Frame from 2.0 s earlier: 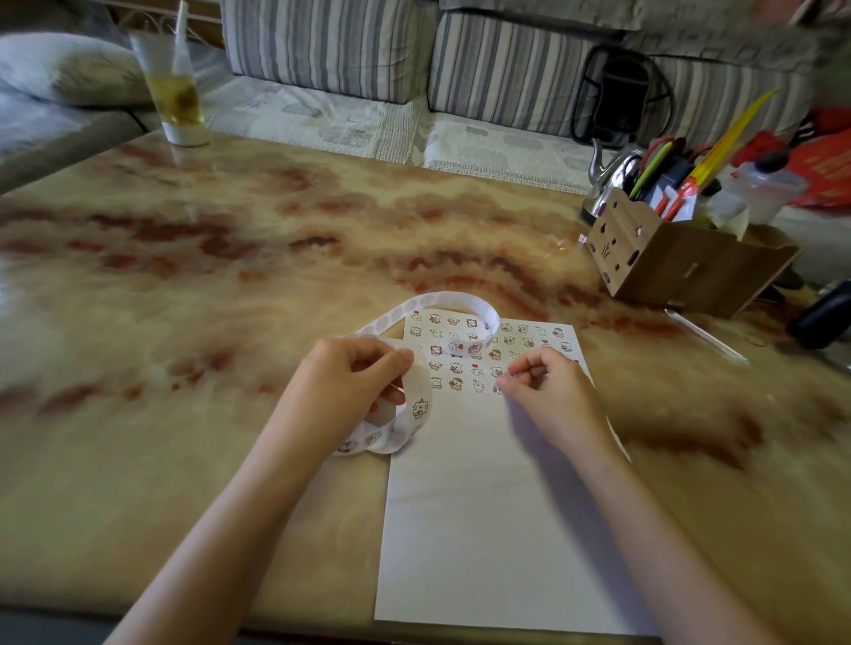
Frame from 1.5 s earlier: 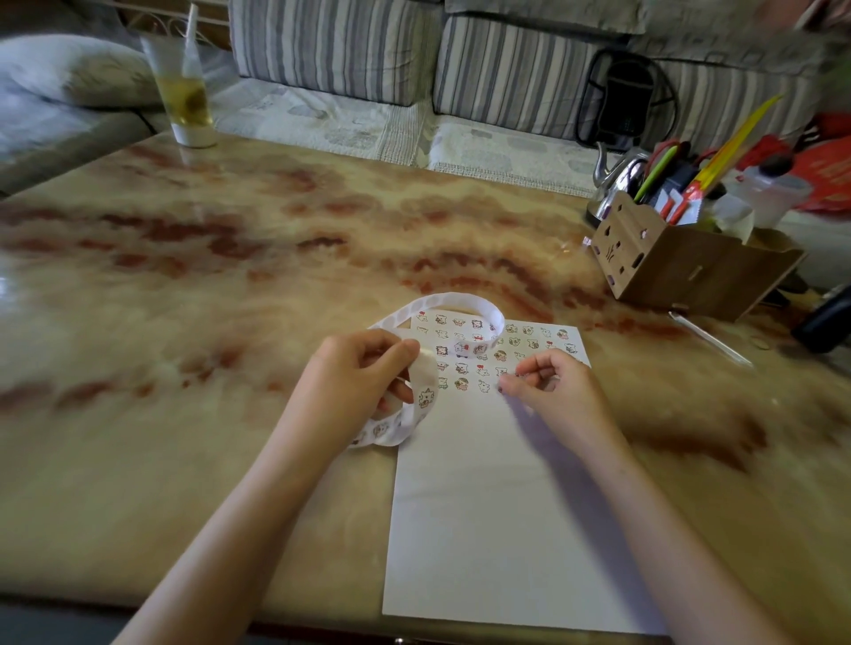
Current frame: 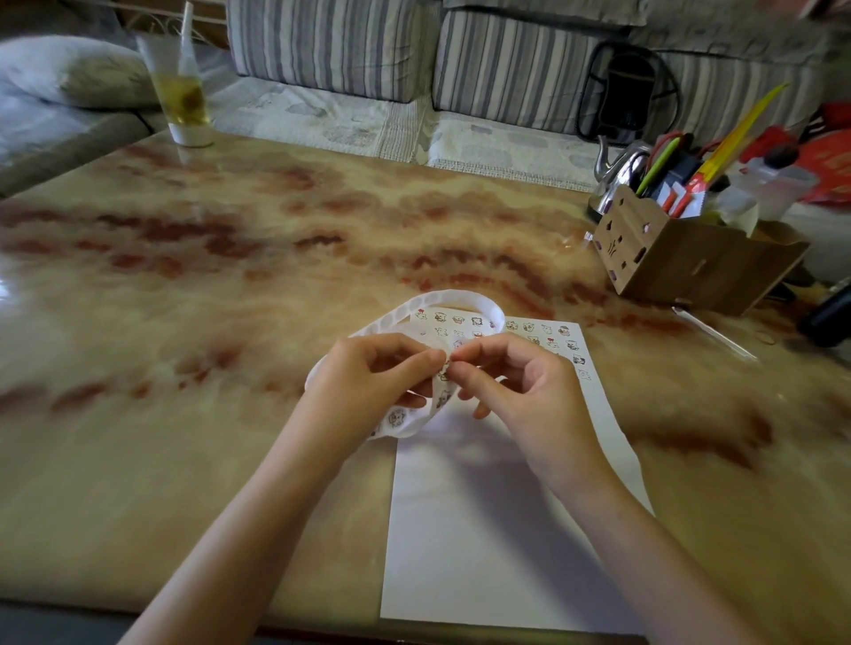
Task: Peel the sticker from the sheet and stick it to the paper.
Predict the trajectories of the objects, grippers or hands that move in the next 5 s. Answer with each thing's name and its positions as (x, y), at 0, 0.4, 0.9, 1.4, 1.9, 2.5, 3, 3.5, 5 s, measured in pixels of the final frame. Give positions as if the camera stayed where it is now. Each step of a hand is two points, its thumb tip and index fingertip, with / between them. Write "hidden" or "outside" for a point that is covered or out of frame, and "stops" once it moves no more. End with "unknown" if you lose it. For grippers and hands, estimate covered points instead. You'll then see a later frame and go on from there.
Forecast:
round cartoon sticker: (445, 371) (456, 372) (446, 373) (536, 369) (529, 384) stops
round dark red cartoon sticker: hidden hidden (447, 401) (435, 400) (437, 402) (436, 402) (436, 403) (439, 403) (455, 377)
round sticker with square cartoon: hidden hidden hidden (429, 424) (431, 425) (431, 426) (431, 427) (434, 428) (457, 402)
left hand: (443, 353)/(445, 365) (452, 357)/(457, 368) (434, 346)/(447, 366) (415, 344)/(427, 367) (419, 344)/(432, 367) (418, 345)/(431, 368) (419, 346)/(432, 371) (423, 347)/(436, 372) (440, 326)/(455, 354)
right hand: (450, 367)/(449, 360) (459, 368)/(458, 360) (452, 369)/(459, 369) (536, 363)/(541, 364) (532, 376)/(534, 379) (528, 380)/(529, 382) (524, 384)/(530, 385) (526, 378)/(539, 372) (459, 371)/(461, 361)

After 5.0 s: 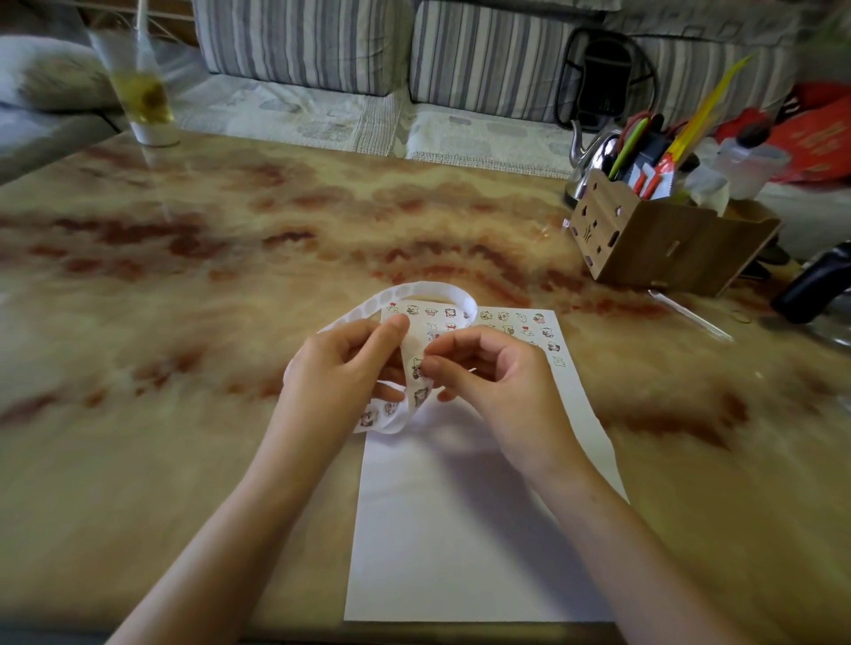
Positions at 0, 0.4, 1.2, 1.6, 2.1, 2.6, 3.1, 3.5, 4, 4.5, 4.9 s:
round dark red cartoon sticker: (419, 370) (419, 370) (420, 367) (419, 368) (419, 366) (544, 359) (525, 375) stops
left hand: (401, 318)/(418, 345) (410, 339)/(420, 361) (411, 335)/(424, 354) (410, 334)/(422, 359) (403, 337)/(417, 359) (388, 335)/(403, 353) (388, 335)/(403, 357) (388, 335)/(403, 356) (389, 334)/(404, 355) (392, 336)/(404, 357) (391, 335)/(405, 351)
right hand: (423, 363)/(424, 352) (424, 362)/(425, 357) (424, 361)/(425, 355) (422, 361)/(422, 358) (426, 358)/(429, 363) (545, 351)/(546, 353) (526, 361)/(527, 363) (521, 366)/(523, 368) (521, 369)/(521, 373) (523, 367)/(532, 359) (514, 368)/(531, 360)

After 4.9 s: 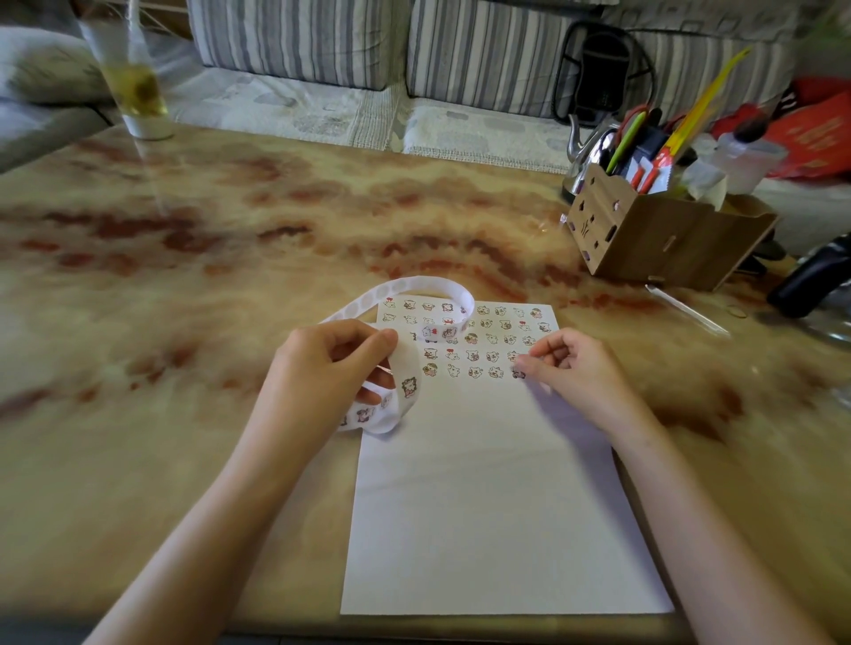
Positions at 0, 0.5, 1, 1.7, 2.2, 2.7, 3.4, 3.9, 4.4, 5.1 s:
round sticker with square cartoon: (410, 386) (410, 380) (408, 377) (421, 368) (421, 365) (421, 363) (417, 372) (548, 333) (542, 369) (540, 372)
left hand: (387, 329)/(402, 345) (386, 324)/(404, 340) (387, 319)/(401, 337) (409, 335)/(419, 367) (407, 337)/(419, 356) (407, 339)/(422, 363) (405, 343)/(420, 369) (399, 338)/(410, 366) stops
right hand: (512, 362)/(529, 355) (524, 361)/(529, 354) (406, 375)/(419, 351) (426, 363)/(428, 352) (425, 362)/(426, 354) (424, 362)/(426, 351) (421, 367)/(427, 368) (549, 329)/(551, 330) (547, 360)/(546, 364) (543, 363)/(544, 367)

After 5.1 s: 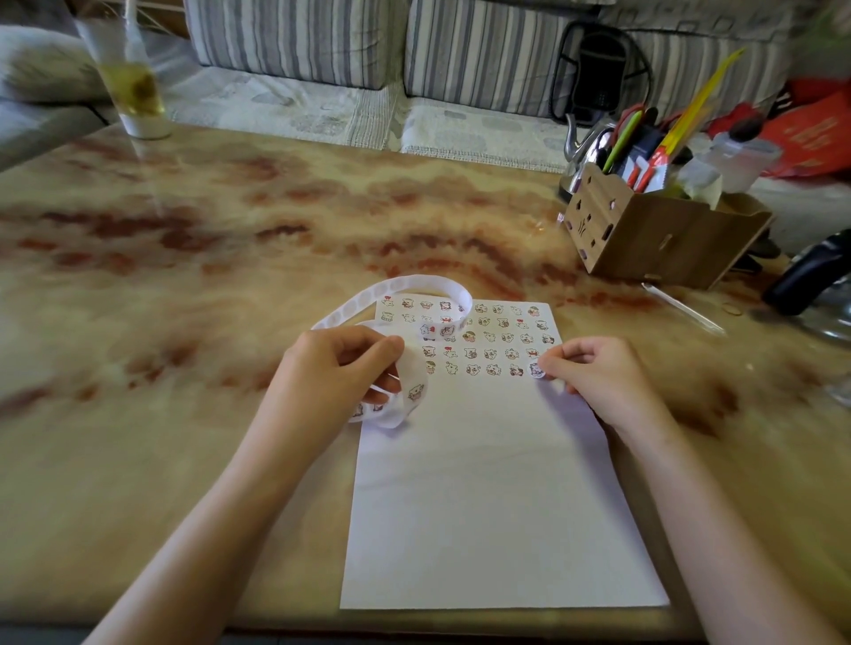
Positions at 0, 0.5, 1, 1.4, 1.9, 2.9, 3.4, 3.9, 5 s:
round pale cartoon sticker: (416, 392) (418, 392) (416, 392) (417, 392) (418, 392) (418, 377) (427, 367) (428, 374) (561, 367)
left hand: (395, 335)/(410, 361) (398, 335)/(411, 361) (398, 336)/(410, 364) (398, 336)/(410, 365) (397, 337)/(412, 362) (391, 319)/(414, 347) (415, 341)/(425, 365) (418, 350)/(428, 371) (397, 343)/(406, 366)
right hand: (540, 361)/(541, 364) (535, 364)/(536, 366) (535, 363)/(550, 352) (531, 364)/(548, 353) (527, 358)/(547, 352) (424, 369)/(437, 347) (431, 362)/(430, 351) (429, 368)/(432, 369) (559, 361)/(562, 361)

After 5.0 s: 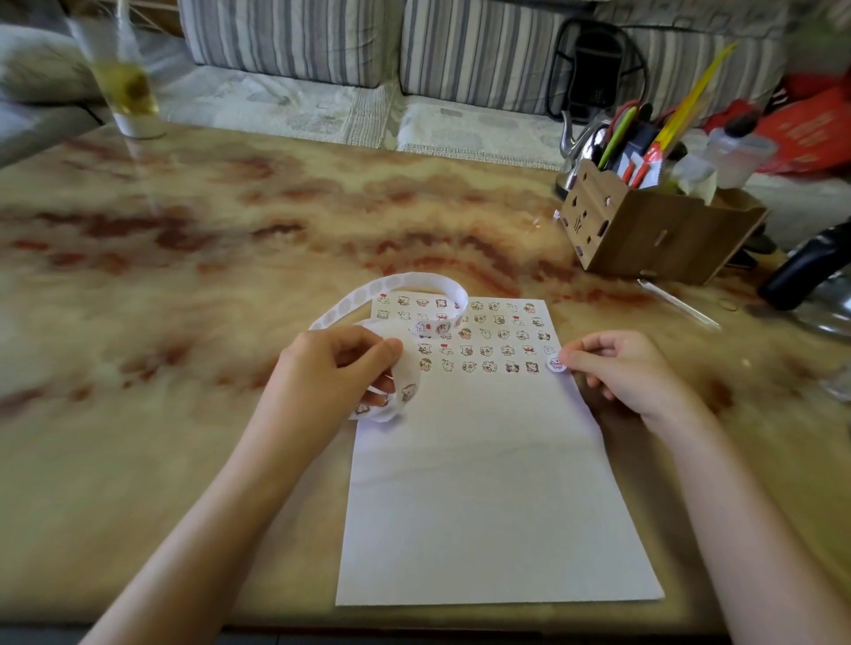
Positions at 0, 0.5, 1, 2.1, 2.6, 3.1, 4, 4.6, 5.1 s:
long white sticker strip: (406, 372) (404, 372) (403, 372) (402, 369) (398, 359) (401, 376) (397, 385) (365, 372) (342, 373)
round cartoon cat sticker: (408, 392) (407, 391) (406, 391) (404, 389) (401, 375) (404, 364) (400, 373) (426, 358) (381, 379)
round sticker with red heart: hidden hidden hidden hidden hidden (402, 388) (398, 397) (369, 392) (342, 393)
left hand: (392, 341)/(401, 363) (390, 340)/(399, 362) (390, 341)/(399, 363) (387, 337)/(399, 360) (383, 322)/(395, 342) (394, 335)/(404, 355) (392, 344)/(404, 363) (354, 336)/(364, 360) (333, 342)/(337, 366)
right hand: (555, 357)/(558, 358) (553, 359)/(555, 359) (545, 363)/(556, 362) (560, 366)/(561, 355) (418, 363)/(423, 354) (411, 362)/(410, 346) (407, 362)/(407, 367) (432, 352)/(432, 354) (391, 373)/(388, 379)

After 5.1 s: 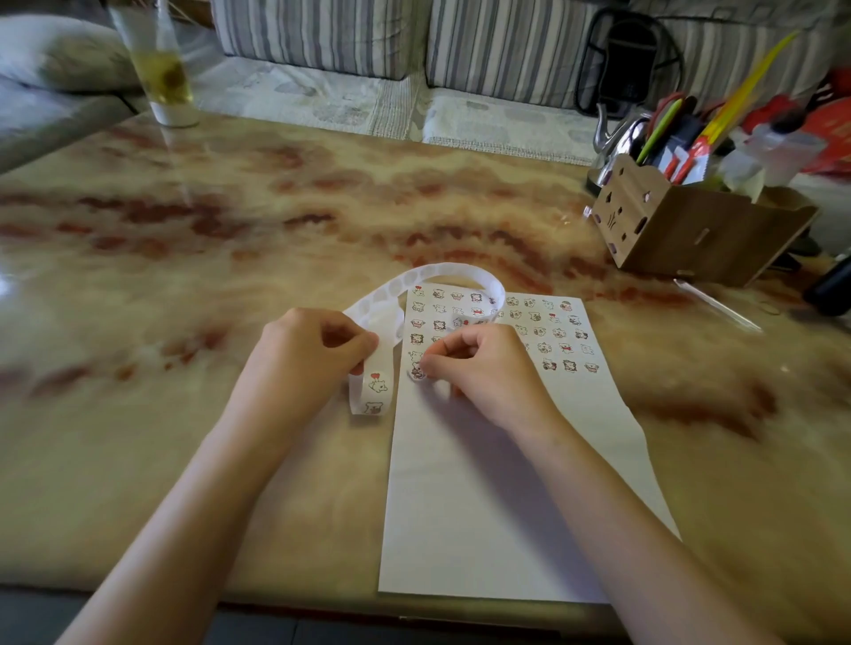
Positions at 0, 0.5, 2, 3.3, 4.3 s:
long white sticker strip: (378, 363) (377, 364) (382, 363) (393, 360) (400, 360)
round sticker with red heart: (378, 383) (377, 385) (382, 386) (398, 352) (405, 350)
left hand: (370, 332)/(373, 357) (368, 333)/(373, 353) (371, 334)/(379, 355) (392, 321)/(398, 342) (395, 317)/(407, 336)
right hand: (424, 365)/(423, 371) (418, 366)/(418, 372) (414, 358)/(434, 346) (402, 344)/(403, 337) (406, 338)/(406, 334)

